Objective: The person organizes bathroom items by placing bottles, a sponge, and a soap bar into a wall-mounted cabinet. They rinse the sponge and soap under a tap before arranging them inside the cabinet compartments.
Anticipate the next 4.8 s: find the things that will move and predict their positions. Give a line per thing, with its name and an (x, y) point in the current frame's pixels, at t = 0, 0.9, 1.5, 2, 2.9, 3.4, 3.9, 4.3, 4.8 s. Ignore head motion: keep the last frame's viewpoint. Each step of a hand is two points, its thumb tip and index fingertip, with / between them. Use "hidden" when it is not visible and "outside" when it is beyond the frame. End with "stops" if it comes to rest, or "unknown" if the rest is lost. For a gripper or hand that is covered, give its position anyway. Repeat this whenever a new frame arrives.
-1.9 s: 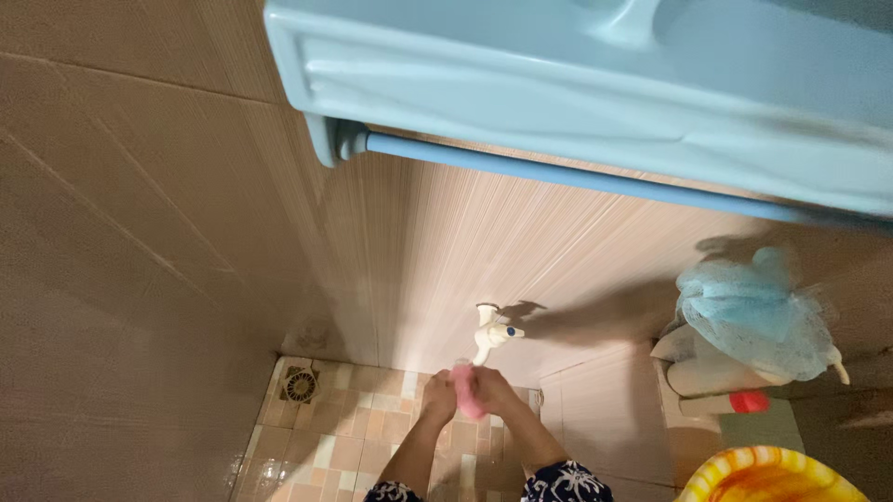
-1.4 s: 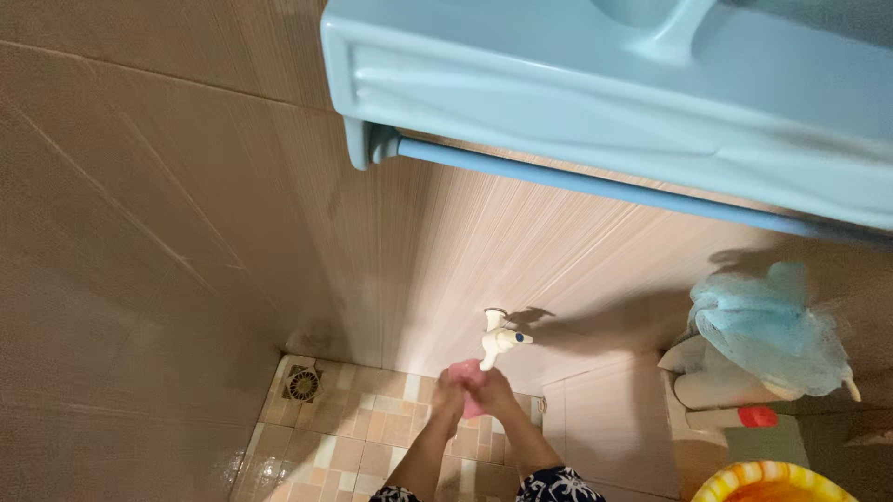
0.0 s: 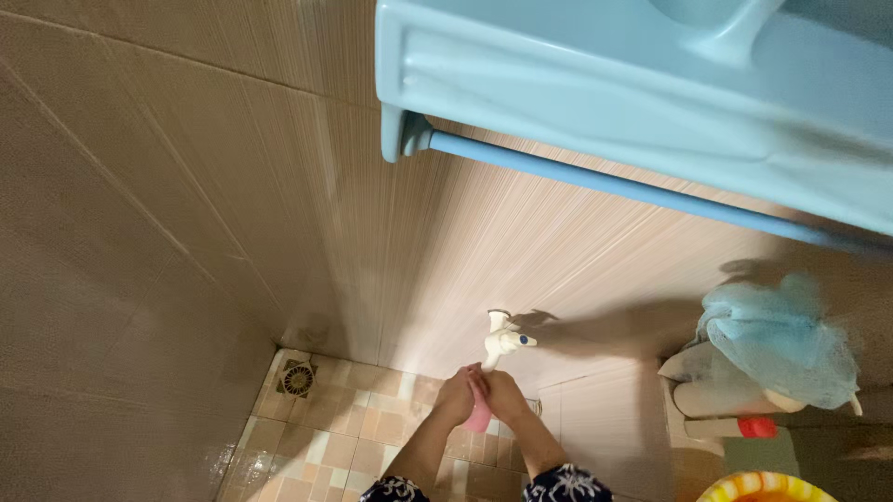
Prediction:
pink soap box lid: (477, 406) (469, 369) (459, 369) (460, 381) (473, 376) (483, 390) (485, 390) (463, 381) (476, 383)
white plastic tap handle: (523, 340) (523, 340) (523, 340) (523, 340) (523, 340) (523, 340) (523, 340) (523, 340) (506, 346)
left hand: (465, 371)/(474, 375) (451, 354)/(453, 349) (439, 367)/(445, 345) (446, 354)/(454, 357) (446, 356)/(445, 361) (455, 373)/(456, 377) (484, 370)/(472, 376) (451, 364)/(435, 386) (474, 375)/(470, 372)
right hand: (471, 373)/(467, 373) (463, 388)/(464, 377) (462, 385)/(472, 356) (473, 372)/(468, 373) (500, 366)/(487, 368) (505, 355)/(492, 364) (504, 365)/(487, 367) (470, 375)/(465, 373) (515, 343)/(507, 332)

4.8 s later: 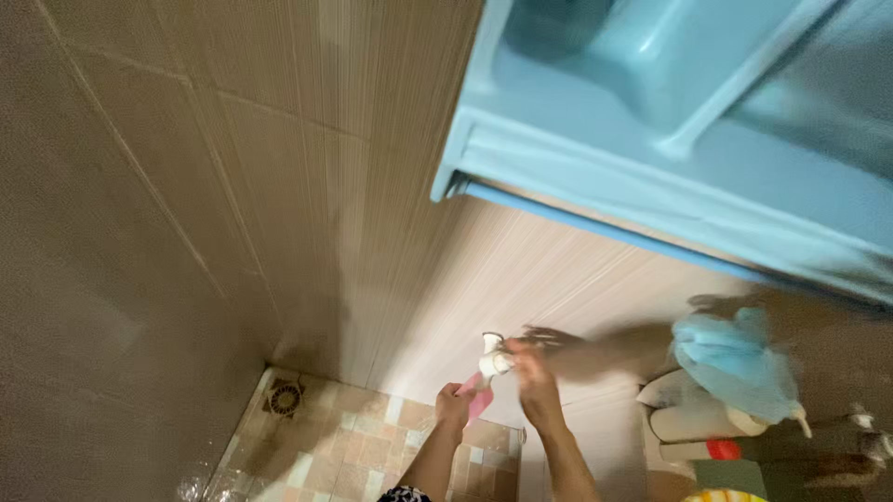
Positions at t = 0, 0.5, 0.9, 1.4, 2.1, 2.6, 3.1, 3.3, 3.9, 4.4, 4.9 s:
pink soap box lid: (476, 396) (458, 375) (516, 399) (555, 420) (557, 430) (572, 456) (584, 493) outside outside outside outside
white plastic tap handle: (507, 361) (498, 353) (534, 384) stops
left hand: (474, 388)/(470, 386) (459, 385)/(450, 377) (522, 401)/(515, 368) (567, 451)/(530, 379) (576, 479)/(535, 390) (582, 498)/(544, 418) outside/(571, 458) outside outside outside (730, 474)/(752, 461)
right hand: (515, 359)/(508, 348) (502, 347)/(502, 343) (532, 393)/(522, 402) (587, 443)/(568, 449) (580, 443)/(596, 424) (608, 486)/(595, 475) outside outside outside outside outside

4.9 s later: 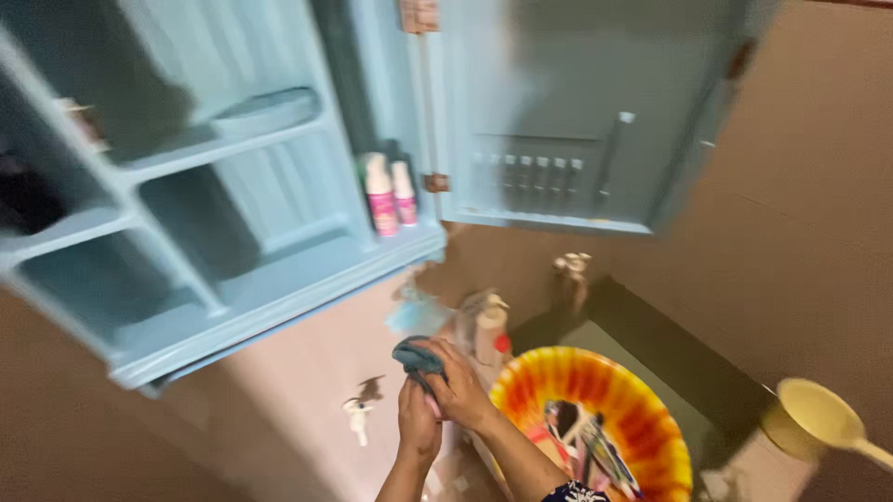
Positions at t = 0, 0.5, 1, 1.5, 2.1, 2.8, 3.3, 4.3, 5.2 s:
pink soap box lid: (431, 402) (377, 408) (355, 428) (332, 449) (292, 441) (302, 441) (296, 436) (300, 415) (307, 423)
dark blue-grey cloth: (417, 358) (360, 357) (271, 414) (327, 419) (302, 424) (293, 417) (315, 478) (298, 467) (277, 431)
left hand: (417, 373)/(432, 358) (353, 391)/(379, 390) (302, 411)/(315, 393) (311, 424)/(333, 431) (260, 433)/(287, 404) (287, 430)/(304, 404) (265, 441)/(294, 414) (269, 409)/(289, 387) (269, 421)/(291, 422)
right hand: (426, 372)/(415, 346) (375, 332)/(364, 351) (286, 425)/(275, 400) (316, 377)/(319, 402) (318, 431)/(303, 420) (308, 438)/(295, 425) (314, 467)/(300, 458) (302, 472)/(292, 442) (291, 412)/(295, 399)

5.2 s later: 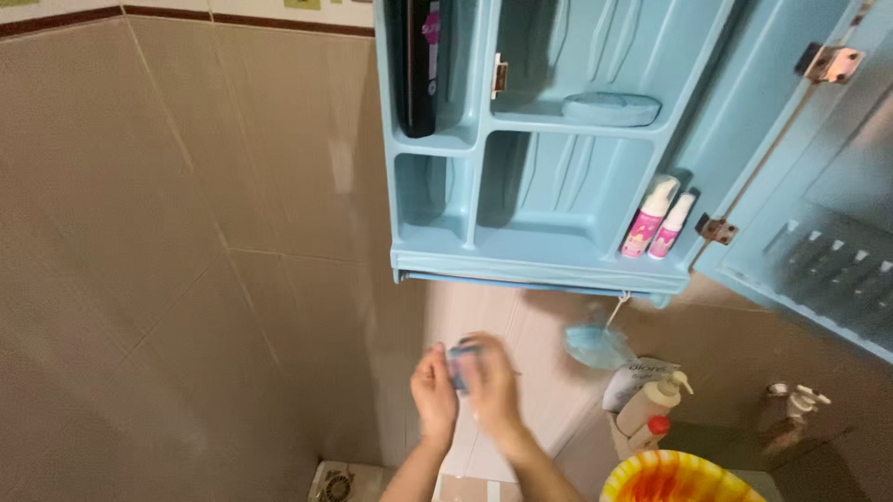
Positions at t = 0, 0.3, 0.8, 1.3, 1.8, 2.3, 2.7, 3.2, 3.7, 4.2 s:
pink soap box lid: (462, 370) (458, 370) (471, 367) (452, 337) (477, 356) (519, 382) (557, 424) (579, 437) (596, 453) (616, 482)
dark blue-grey cloth: (462, 363) (465, 364) (495, 359) (471, 358) (492, 405) (533, 429) (598, 427) (631, 475) (650, 480) outside
left hand: (438, 350)/(449, 362) (437, 347)/(446, 378) (434, 347)/(454, 356) (428, 331)/(455, 329) (461, 345)/(470, 349) (501, 365)/(522, 366) (549, 386)/(584, 397) (579, 402)/(584, 420) (597, 421)/(593, 437) (615, 429)/(611, 442)
right hand: (469, 354)/(471, 345) (463, 354)/(465, 357) (517, 323)/(500, 331) (469, 364)/(480, 343) (488, 372)/(483, 365) (528, 435)/(513, 395) (578, 445)/(574, 428) (606, 465)/(613, 448) (626, 467)/(629, 459) outside/(664, 500)

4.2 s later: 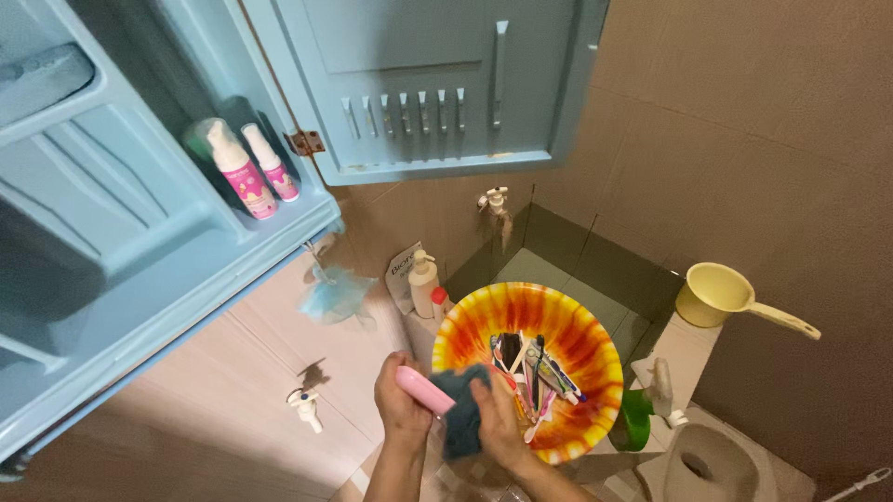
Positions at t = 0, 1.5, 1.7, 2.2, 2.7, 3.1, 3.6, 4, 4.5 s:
pink soap box lid: (424, 390) (452, 410) (447, 414) (444, 414) (438, 411) (414, 423) (392, 413) (369, 408) (330, 444)
pink soap box base with soap bar: (494, 384) (494, 384) (494, 384) (494, 384) (494, 384) (484, 378) (460, 366) (396, 414) (348, 450)
dark blue-grey cloth: (462, 406) (606, 412) (738, 383) (665, 414) (657, 422) (657, 422) hidden hidden hidden
left hand: (398, 352)/(400, 366) (439, 378)/(444, 372) (436, 382)/(438, 380) (429, 384)/(432, 381) (415, 387)/(431, 380) (383, 398)/(400, 408) (365, 406)/(377, 399) (356, 392)/(337, 407) (311, 427)/(294, 429)
right hand: (468, 385)/(453, 376) (636, 397)/(627, 370) (748, 380)/(782, 372) (661, 404)/(665, 394) (601, 348)/(609, 340) (486, 400)/(495, 365) (471, 388)/(474, 350) (406, 432)/(396, 388) (358, 464)/(327, 425)

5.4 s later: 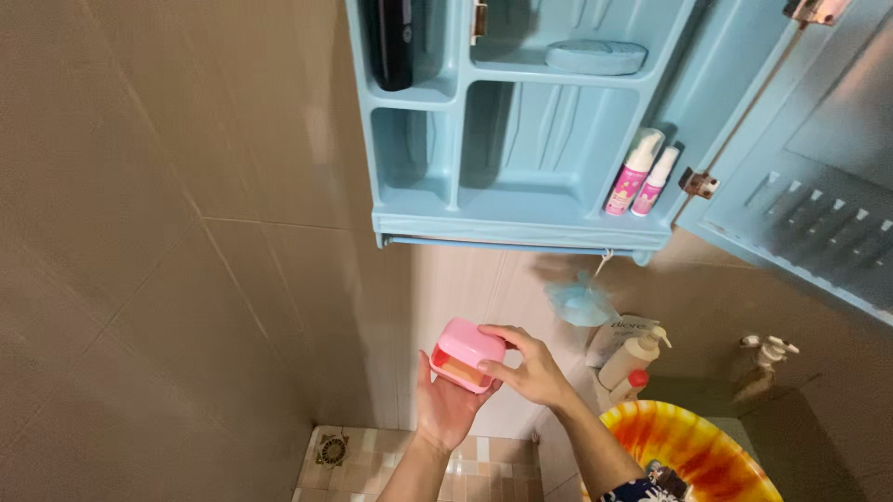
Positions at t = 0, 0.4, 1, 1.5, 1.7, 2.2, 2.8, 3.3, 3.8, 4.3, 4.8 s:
pink soap box base with soap bar: (459, 371) (455, 370) (457, 362) (459, 354) (460, 350) (452, 357) hidden hidden hidden hidden hidden
left hand: (418, 352)/(467, 337) (420, 346)/(468, 332) (423, 342)/(470, 331) (422, 328)/(472, 314) (417, 322)/(476, 308) (415, 334)/(464, 315) (421, 334)/(462, 313) (424, 336)/(466, 317) (427, 345)/(465, 330) stops
right hand: (482, 366)/(482, 328) (473, 376)/(468, 336) (476, 379)/(467, 338) (481, 363)/(474, 322) (485, 380)/(475, 314) (473, 379)/(464, 331) (469, 338)/(455, 305) (464, 340)/(455, 310) (466, 353)/(462, 313) (461, 372)/(468, 323) (460, 358)/(458, 319)

